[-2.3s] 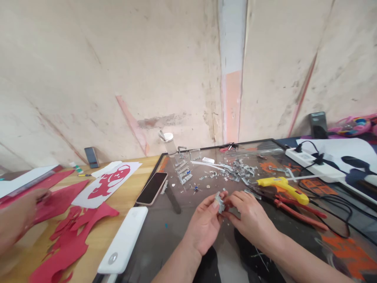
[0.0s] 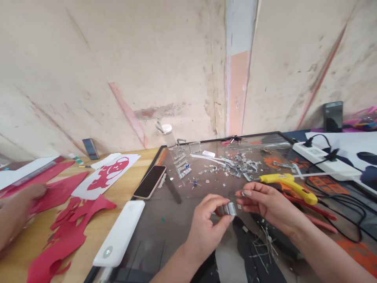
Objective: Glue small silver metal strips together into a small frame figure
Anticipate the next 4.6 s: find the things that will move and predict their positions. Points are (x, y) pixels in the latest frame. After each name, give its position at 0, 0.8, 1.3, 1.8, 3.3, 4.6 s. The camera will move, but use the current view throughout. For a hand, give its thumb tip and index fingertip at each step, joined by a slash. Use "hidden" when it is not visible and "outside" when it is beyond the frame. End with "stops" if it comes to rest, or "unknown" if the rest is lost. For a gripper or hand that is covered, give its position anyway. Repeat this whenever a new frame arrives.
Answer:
segmented silver metal panel: (229, 209) (226, 208) (227, 209) (227, 211) (223, 228) (226, 227)
small silver metal tile: (243, 193) (236, 206) (236, 208) (235, 208) (229, 224) hidden
left hand: (230, 216)/(232, 205) (228, 214)/(230, 207) (228, 216)/(231, 208) (228, 216)/(231, 208) (226, 238)/(225, 231) (225, 232)/(228, 233)
right hand: (243, 191)/(245, 192) (237, 201)/(238, 205) (236, 204)/(237, 206) (236, 205)/(238, 207) (241, 224)/(238, 229) (235, 223)/(233, 230)

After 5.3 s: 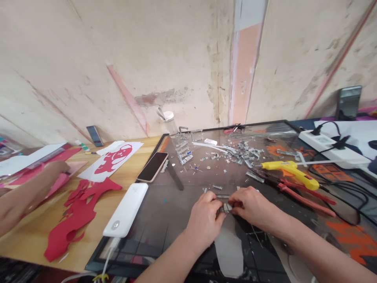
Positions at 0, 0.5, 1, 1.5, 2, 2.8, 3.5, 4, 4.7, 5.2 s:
long silver metal strip: (223, 197) (223, 197) (223, 197) (223, 197) (218, 200) (216, 193) (218, 188) (218, 191) (215, 185) (206, 177)
left hand: (224, 213)/(226, 213) (224, 213)/(225, 211) (204, 190)/(206, 187) (201, 201)/(205, 188) (205, 199)/(208, 193) (208, 189)/(209, 183) (210, 184)/(213, 182) (213, 185)/(221, 197) (218, 191)/(219, 185) (210, 183)/(210, 181)
right hand: (234, 206)/(231, 210) (235, 205)/(232, 210) (239, 193)/(234, 195) (239, 190)/(236, 192) (236, 197)/(230, 196) (231, 197)/(225, 195) (229, 198)/(223, 182) (219, 197)/(216, 193) (220, 197)/(217, 197) (243, 173)/(240, 170)

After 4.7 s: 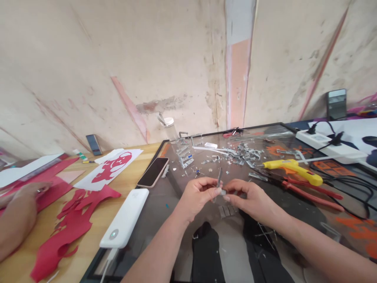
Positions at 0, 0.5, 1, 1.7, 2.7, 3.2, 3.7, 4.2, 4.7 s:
long silver metal strip: (220, 179) (210, 172) (207, 171) (206, 174) (211, 186) (217, 189) (220, 192) (220, 194) (220, 197)
short wide silver metal strip: hidden hidden (254, 176) (244, 176) (235, 182) (232, 183) (229, 184) (230, 185) (229, 188)
left hand: (223, 188)/(223, 184) (214, 181)/(214, 180) (209, 180)/(210, 177) (210, 183)/(209, 179) (217, 195)/(215, 191) (218, 199)/(219, 191) (219, 204)/(222, 194) (220, 206)/(224, 195) (223, 208)/(224, 196)
right hand: (225, 196)/(222, 196) (246, 170)/(243, 168) (264, 173)/(260, 175) (251, 177)/(250, 180) (237, 187)/(233, 183) (235, 182)/(231, 182) (234, 186)/(229, 185) (232, 187)/(228, 185) (231, 188)/(225, 189)

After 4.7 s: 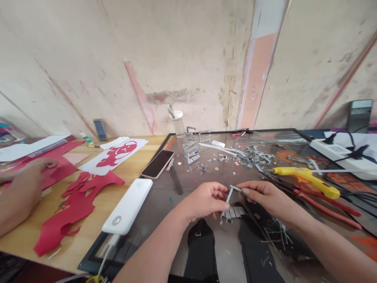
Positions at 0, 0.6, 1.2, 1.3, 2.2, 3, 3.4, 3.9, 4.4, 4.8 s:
long silver metal strip: (229, 197) (223, 204) (221, 200) (221, 201) (218, 194) (218, 190) (217, 194) (213, 197) stops
short wide silver metal strip: (237, 189) (231, 189) (232, 187) (231, 188) (251, 179) stops
short narrow silver metal strip: (230, 189) (230, 189) (230, 189) (230, 189) (230, 189) (232, 181) (234, 180) (231, 182) (232, 188) (233, 188)
left hand: (230, 209)/(232, 196) (227, 204)/(228, 199) (229, 194)/(227, 188) (229, 194)/(230, 185) (219, 179)/(215, 179) (217, 176)/(215, 176) (219, 178)/(216, 180) (216, 183)/(218, 181) (215, 189)/(217, 184) (216, 192)/(216, 191)
right hand: (240, 190)/(233, 189) (237, 191)/(228, 190) (239, 191)/(232, 186) (239, 191)/(232, 187) (254, 178)/(245, 176) (234, 186)/(224, 177) (229, 181)/(230, 177) (229, 182)/(228, 179) (236, 191)/(228, 192) (236, 189)/(231, 191)

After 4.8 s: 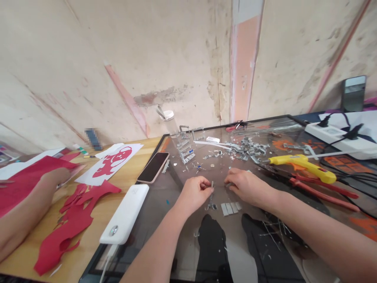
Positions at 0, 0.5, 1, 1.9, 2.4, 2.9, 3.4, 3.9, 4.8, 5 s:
short narrow silver metal strip: (227, 185) (224, 182) (227, 179) (238, 177) hidden hidden hidden hidden hidden hidden
left hand: (212, 189)/(213, 189) (212, 192)/(214, 188) (213, 192)/(216, 188) (213, 191)/(215, 187) (213, 188)/(212, 184) (212, 184)/(213, 181) (206, 179)/(209, 177) (203, 180)/(204, 176) (226, 188)/(224, 189) (223, 184)/(220, 182)
right hand: (232, 185)/(227, 187) (229, 180)/(224, 184) (227, 179)/(225, 179) (256, 180)/(240, 180) (253, 185)/(246, 188) (249, 190)/(245, 191) (242, 184)/(237, 185) (239, 187)/(237, 190) (234, 183)/(230, 183) (244, 176)/(232, 171)

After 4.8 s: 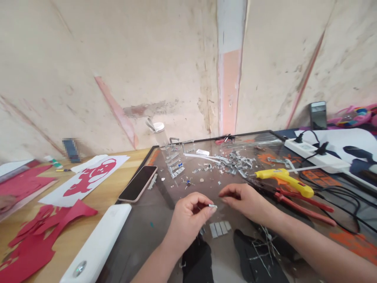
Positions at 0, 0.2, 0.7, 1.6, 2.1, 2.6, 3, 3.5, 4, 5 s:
small silver metal piece: hidden hidden hidden (219, 180) (216, 187) (208, 179) (204, 179) (209, 185) (210, 187) (215, 197)
thin silver metal strip: hidden hidden hidden hidden hidden hidden hidden (232, 156) (224, 164) (221, 191)
left hand: (215, 208)/(213, 208) (212, 203)/(209, 201) (208, 202)/(205, 201) (221, 190)/(218, 179) (213, 190)/(215, 188) (213, 183)/(212, 178) (207, 179)/(207, 178) (209, 186)/(211, 185) (209, 189)/(210, 187) (215, 200)/(219, 198)
right hand: (223, 201)/(219, 200) (233, 192)/(221, 187) (235, 166)/(232, 166) (222, 177)/(225, 178) (234, 162)/(231, 164) unknown

